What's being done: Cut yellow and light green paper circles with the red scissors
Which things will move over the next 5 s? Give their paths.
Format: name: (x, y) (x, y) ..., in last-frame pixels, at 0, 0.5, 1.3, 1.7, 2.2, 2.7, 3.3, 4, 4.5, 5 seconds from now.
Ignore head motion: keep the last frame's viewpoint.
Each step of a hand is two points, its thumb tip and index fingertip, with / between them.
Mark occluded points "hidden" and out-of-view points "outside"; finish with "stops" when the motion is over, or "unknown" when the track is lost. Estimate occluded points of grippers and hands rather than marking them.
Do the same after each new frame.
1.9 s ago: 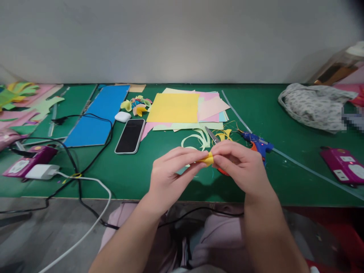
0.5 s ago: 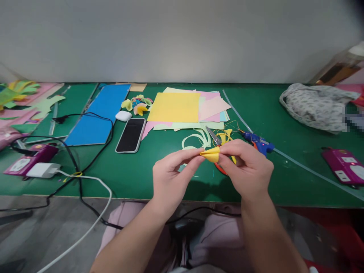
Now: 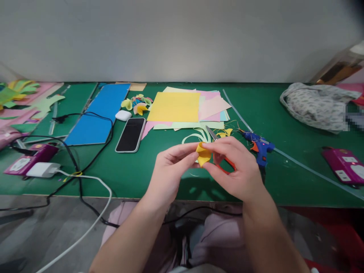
folded yellow paper circle: (203, 154) (203, 151) (197, 155) (207, 150) (204, 151) (205, 150) (207, 151) (207, 155) (207, 159) (215, 159)
left hand: (201, 153)/(201, 146) (202, 152)/(200, 146) (196, 150)/(191, 153) (183, 144)/(178, 146) (200, 161)/(205, 153) (202, 158)/(205, 155) (203, 158)/(206, 151) (202, 162)/(208, 156) (199, 167)/(205, 155) (202, 164)/(207, 158)
right hand: (206, 162)/(202, 150) (207, 149)/(206, 153) (204, 150)/(200, 155) (211, 148)/(211, 149) (203, 150)/(212, 147) (211, 153)/(211, 146) (210, 152)/(212, 148) (210, 154)/(212, 154) (212, 158)/(217, 159) (221, 156)/(232, 160)

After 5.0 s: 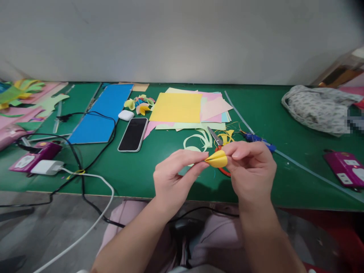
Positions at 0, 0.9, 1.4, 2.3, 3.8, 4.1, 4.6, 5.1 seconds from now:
folded yellow paper circle: (217, 159) (213, 158) (208, 160) (206, 156) (201, 158) stops
left hand: (205, 164)/(210, 158) (202, 164)/(205, 151) (206, 160)/(209, 151) (206, 161)/(209, 150) (200, 151)/(199, 150) (198, 150)/(198, 149) (201, 159)/(201, 154) (201, 160)/(199, 152)
right hand: (223, 157)/(234, 160) (221, 157)/(232, 161) (214, 161)/(222, 152) (214, 161)/(215, 157) (204, 169)/(209, 167) (205, 164)/(209, 168) (206, 164)/(217, 164) (207, 163)/(216, 163)

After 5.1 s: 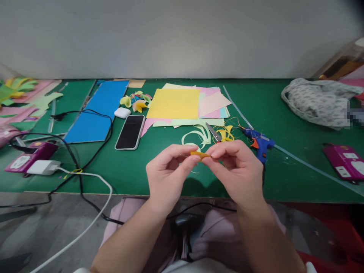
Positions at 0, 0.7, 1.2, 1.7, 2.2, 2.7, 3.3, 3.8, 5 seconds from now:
folded yellow paper circle: (200, 155) (203, 153) (206, 156) (203, 153) (201, 156) (202, 155) (201, 155) (206, 152) (206, 151)
left hand: (197, 156)/(196, 148) (200, 160)/(199, 143) (198, 156)/(202, 156) (201, 152)/(197, 154) (200, 154)/(193, 156) (195, 149)/(194, 148) (198, 153)/(195, 154) (194, 152)/(195, 146) (195, 157)/(203, 150)
right hand: (204, 160)/(213, 160) (210, 155)/(207, 152) (210, 151)/(209, 151) (208, 152)/(210, 147) (207, 153)/(205, 151) (208, 151)/(205, 148) (207, 152)/(201, 149) (210, 148)/(217, 144) (206, 154)/(206, 154)

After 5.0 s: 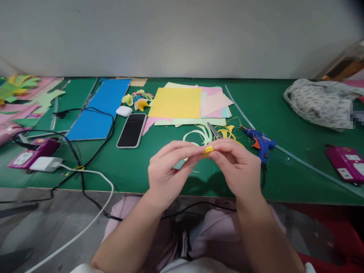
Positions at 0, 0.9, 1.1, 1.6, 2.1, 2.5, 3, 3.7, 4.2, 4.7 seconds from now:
folded yellow paper circle: (209, 150) (211, 155) (212, 155) (213, 155) (214, 155) (214, 155) (211, 154) (206, 151) stops
left hand: (197, 156)/(206, 149) (203, 162)/(211, 157) (202, 161)/(209, 157) (201, 159)/(205, 158) (202, 160)/(207, 157) (201, 160)/(204, 161) (203, 157)/(208, 155) (204, 155)/(206, 146) (202, 154)/(205, 149) (203, 154)/(205, 149)

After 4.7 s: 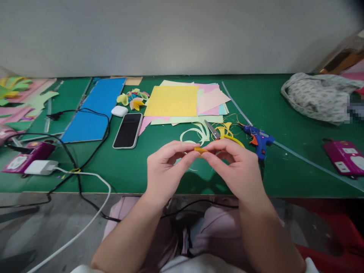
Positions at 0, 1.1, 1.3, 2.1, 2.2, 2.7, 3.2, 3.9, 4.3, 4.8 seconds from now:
right hand: (202, 154)/(201, 155) (204, 154)/(205, 149) (205, 152)/(209, 151) (207, 152)/(209, 152) (207, 152)/(208, 151) (206, 153)/(215, 139) (203, 150)/(212, 136) (200, 152)/(211, 136) (199, 153)/(210, 138) (197, 155)/(208, 141)

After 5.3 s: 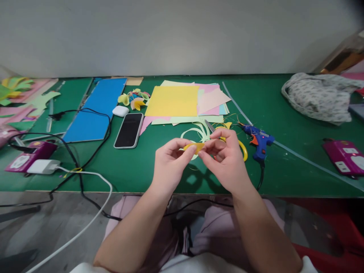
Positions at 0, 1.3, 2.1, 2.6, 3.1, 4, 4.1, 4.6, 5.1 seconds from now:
left hand: (197, 145)/(193, 149) (203, 152)/(196, 142) (201, 152)/(188, 128) (202, 155)/(192, 131) (200, 152)/(188, 132) (199, 153)/(189, 134) (200, 154)/(191, 134) (201, 154)/(193, 134) (199, 153)/(189, 137)
right hand: (200, 153)/(211, 139) (207, 149)/(222, 136) (203, 153)/(212, 138) (207, 156)/(209, 136) (214, 151)/(219, 131) (214, 149)/(225, 131) (209, 150)/(221, 133) (205, 150)/(210, 138) (209, 148)/(218, 135)

